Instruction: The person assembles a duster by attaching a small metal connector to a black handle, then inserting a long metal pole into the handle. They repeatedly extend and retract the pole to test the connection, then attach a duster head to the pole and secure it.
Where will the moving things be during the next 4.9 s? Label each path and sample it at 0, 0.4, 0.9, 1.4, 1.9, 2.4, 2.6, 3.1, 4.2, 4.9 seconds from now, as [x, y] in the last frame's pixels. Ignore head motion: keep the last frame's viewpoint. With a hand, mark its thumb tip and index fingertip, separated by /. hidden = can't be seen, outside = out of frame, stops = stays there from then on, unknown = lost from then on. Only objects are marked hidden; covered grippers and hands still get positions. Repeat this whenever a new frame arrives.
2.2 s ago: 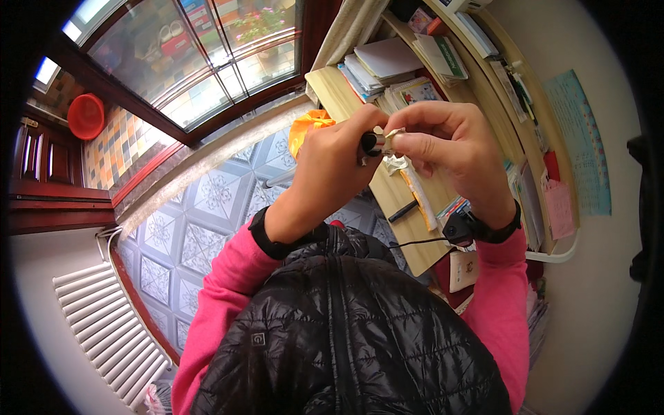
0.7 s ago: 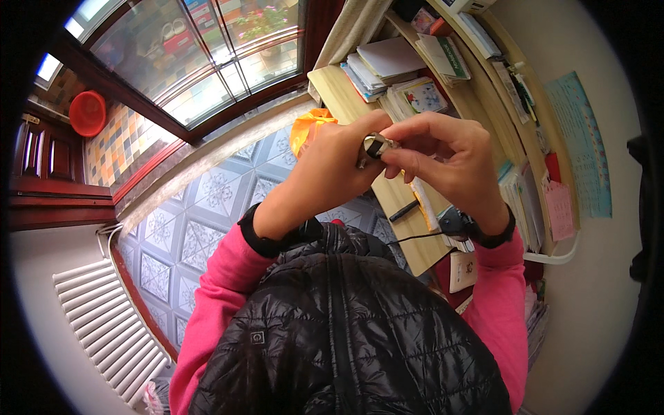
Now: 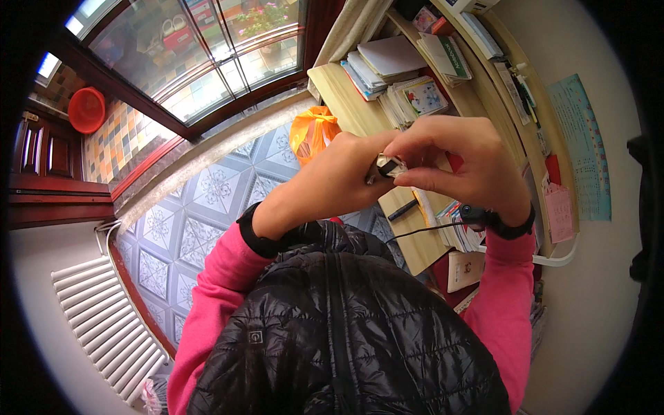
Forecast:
metal pole with black grip: [386, 168] [390, 172] [388, 170] [385, 165] [385, 155] [384, 151] [382, 152] [380, 153] [367, 156] [372, 154]
left hand: [395, 184]/[409, 151] [406, 189]/[416, 160] [408, 195]/[413, 169] [405, 183]/[415, 154] [394, 162]/[403, 142] [398, 151]/[402, 86] [401, 153]/[400, 74] [393, 158]/[373, 60] [398, 182]/[369, 125] [389, 165]/[373, 130]
right hand: [408, 179]/[399, 154] [404, 181]/[409, 157] [405, 173]/[395, 148] [410, 165]/[401, 142] [404, 147]/[400, 134] [387, 169]/[386, 133] [395, 158]/[395, 130] [396, 165]/[397, 131] [391, 156]/[387, 117] [390, 163]/[387, 121]

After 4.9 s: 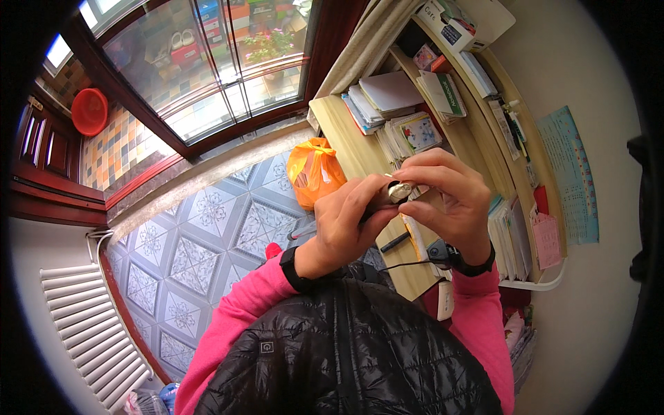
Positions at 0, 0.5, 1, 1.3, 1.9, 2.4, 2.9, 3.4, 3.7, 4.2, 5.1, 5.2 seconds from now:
metal pole with black grip: [384, 198] [383, 199] [384, 205] [383, 204] [378, 210] [376, 209] [378, 201] [379, 194] [380, 195] [382, 195] [389, 193] [388, 189]
left hand: [395, 206]/[386, 177] [393, 206]/[385, 177] [396, 210]/[390, 182] [400, 210]/[394, 181] [401, 217]/[394, 176] [400, 217]/[391, 171] [390, 216]/[391, 171] [392, 211]/[391, 163] [393, 213]/[390, 163] [393, 210]/[392, 161] [396, 211]/[396, 161] [396, 205]/[394, 155]
right hand: [400, 207]/[400, 171] [404, 199]/[400, 176] [404, 204]/[405, 181] [407, 202]/[408, 179] [406, 204]/[408, 180] [407, 199]/[408, 178] [418, 188]/[417, 169] [410, 194]/[426, 181] [418, 194]/[424, 185] [414, 197]/[430, 178] [421, 195]/[429, 177] [439, 196]/[448, 178]

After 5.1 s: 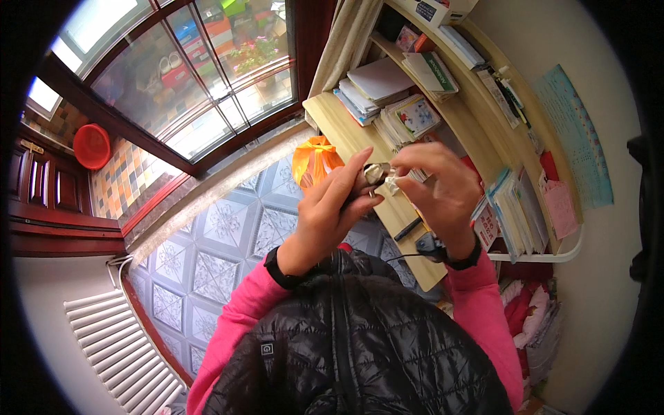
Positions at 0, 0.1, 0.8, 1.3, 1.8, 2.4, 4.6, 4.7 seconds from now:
metal pole with black grip: [365, 181] [364, 177] [376, 191] [371, 190] [378, 192] [369, 186] [356, 170] [356, 169]
left hand: [378, 198]/[365, 147] [378, 191]/[362, 142] [384, 200]/[378, 158] [386, 208]/[375, 157] [388, 205]/[383, 162] [381, 203]/[374, 154] [365, 173]/[355, 121] [366, 174]/[355, 121]
right hand: [396, 178]/[400, 158] [413, 176]/[417, 155] [398, 187]/[400, 178] [389, 170]/[390, 165] [402, 178]/[402, 166] [383, 168]/[396, 157] [402, 177]/[388, 147] [406, 178]/[394, 148]

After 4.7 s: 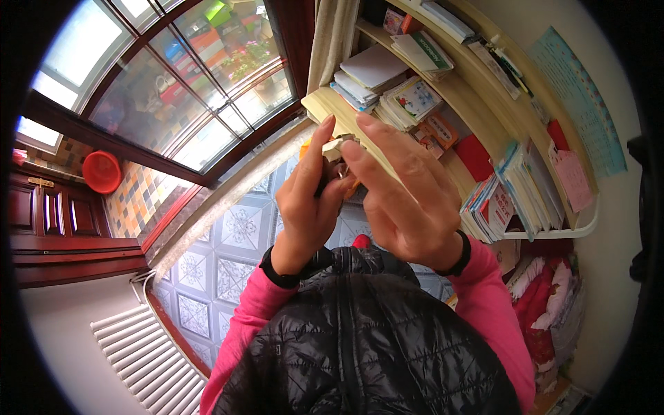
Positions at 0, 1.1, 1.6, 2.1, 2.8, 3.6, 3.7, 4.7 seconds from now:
metal pole with black grip: [332, 166] [328, 175] [308, 185] [249, 221] [231, 264] [239, 270] [242, 271] [251, 288]
yellow-white duster head with black handle: hidden [429, 211] [446, 163] [192, 46] [110, 182] [119, 208] [130, 204] [223, 178]
left hand: [346, 169]/[322, 118] [307, 163]/[286, 159] [274, 187]/[270, 189] [262, 216]/[247, 221] [240, 263]/[225, 265] [245, 272]/[231, 272] [250, 273]/[235, 271] [264, 283]/[244, 263]
right hand: [378, 170]/[353, 141] [415, 220]/[421, 226] [438, 177]/[432, 184] [169, 135]/[190, 113] [138, 233]/[150, 212] [156, 251]/[164, 236] [160, 252]/[170, 234] [208, 233]/[223, 214]

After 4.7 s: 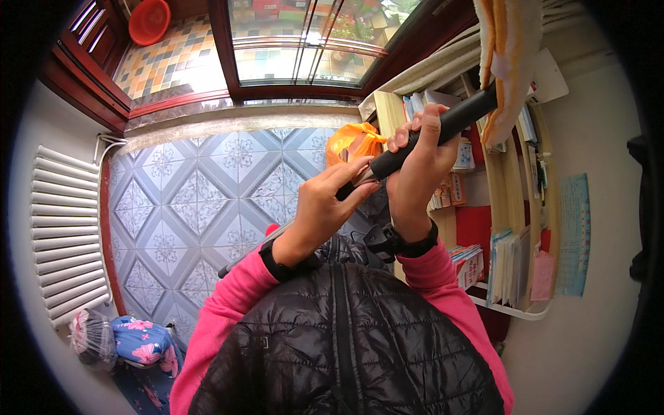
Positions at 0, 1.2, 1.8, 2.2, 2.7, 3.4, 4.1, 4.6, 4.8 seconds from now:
metal pole with black grip: [351, 186] [341, 169] [329, 108] [314, 184] [319, 205] [325, 212] [322, 217] [322, 232] [327, 233]
yellow-white duster head with black handle: [488, 99] [462, 58] outside [373, 29] [369, 67] [399, 77] [399, 89] [422, 87] [430, 85]
left hand: [373, 188]/[367, 159] [356, 164]/[352, 144] [359, 99]/[358, 91] [341, 114]/[344, 125] [347, 144]/[342, 153] [356, 151]/[352, 163] [359, 164]/[344, 153] [361, 191]/[359, 185] [367, 192]/[362, 185]
right hand: [433, 108]/[433, 108] [397, 84]/[407, 82] outside/[401, 2] [345, 58]/[354, 66] [345, 92]/[352, 101] [374, 85]/[376, 98] [369, 103]/[376, 117] [390, 104]/[395, 116] [392, 103]/[400, 114]

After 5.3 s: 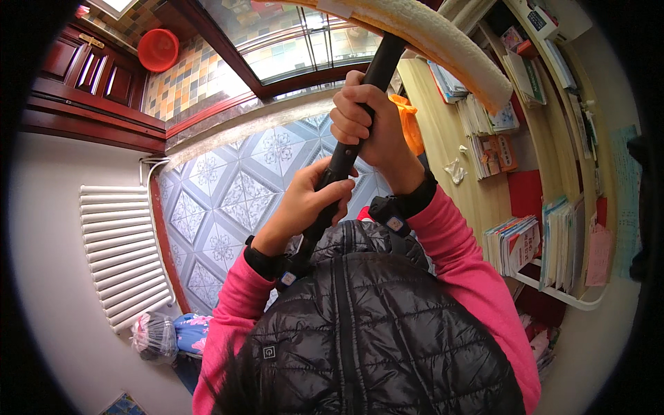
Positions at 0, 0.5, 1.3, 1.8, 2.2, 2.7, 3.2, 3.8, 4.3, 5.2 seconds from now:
metal pole with black grip: [315, 228] [317, 220] [319, 217] [317, 212] [316, 208] [312, 206] [315, 205] [317, 207] [315, 217] [316, 196]
yellow-white duster head with black handle: [392, 44] [394, 34] [407, 7] [411, 11] [393, 15] outside [388, 9] [377, 14] [385, 23] outside
left hand: [352, 183]/[355, 177] [348, 152]/[361, 161] [354, 148]/[366, 151] [348, 145]/[359, 161] [341, 132]/[367, 140] [335, 127]/[360, 134] [347, 135]/[359, 136] [348, 143]/[354, 145] [348, 167]/[355, 156] [333, 220]/[321, 214]
right hand: [351, 88]/[365, 100] [354, 59]/[369, 77] [364, 30]/[384, 51] [365, 38]/[381, 58] [353, 33]/[375, 50] [339, 25]/[364, 36] [351, 26]/[365, 34] [342, 43]/[350, 49] [342, 61]/[360, 73] [342, 41]/[368, 57]

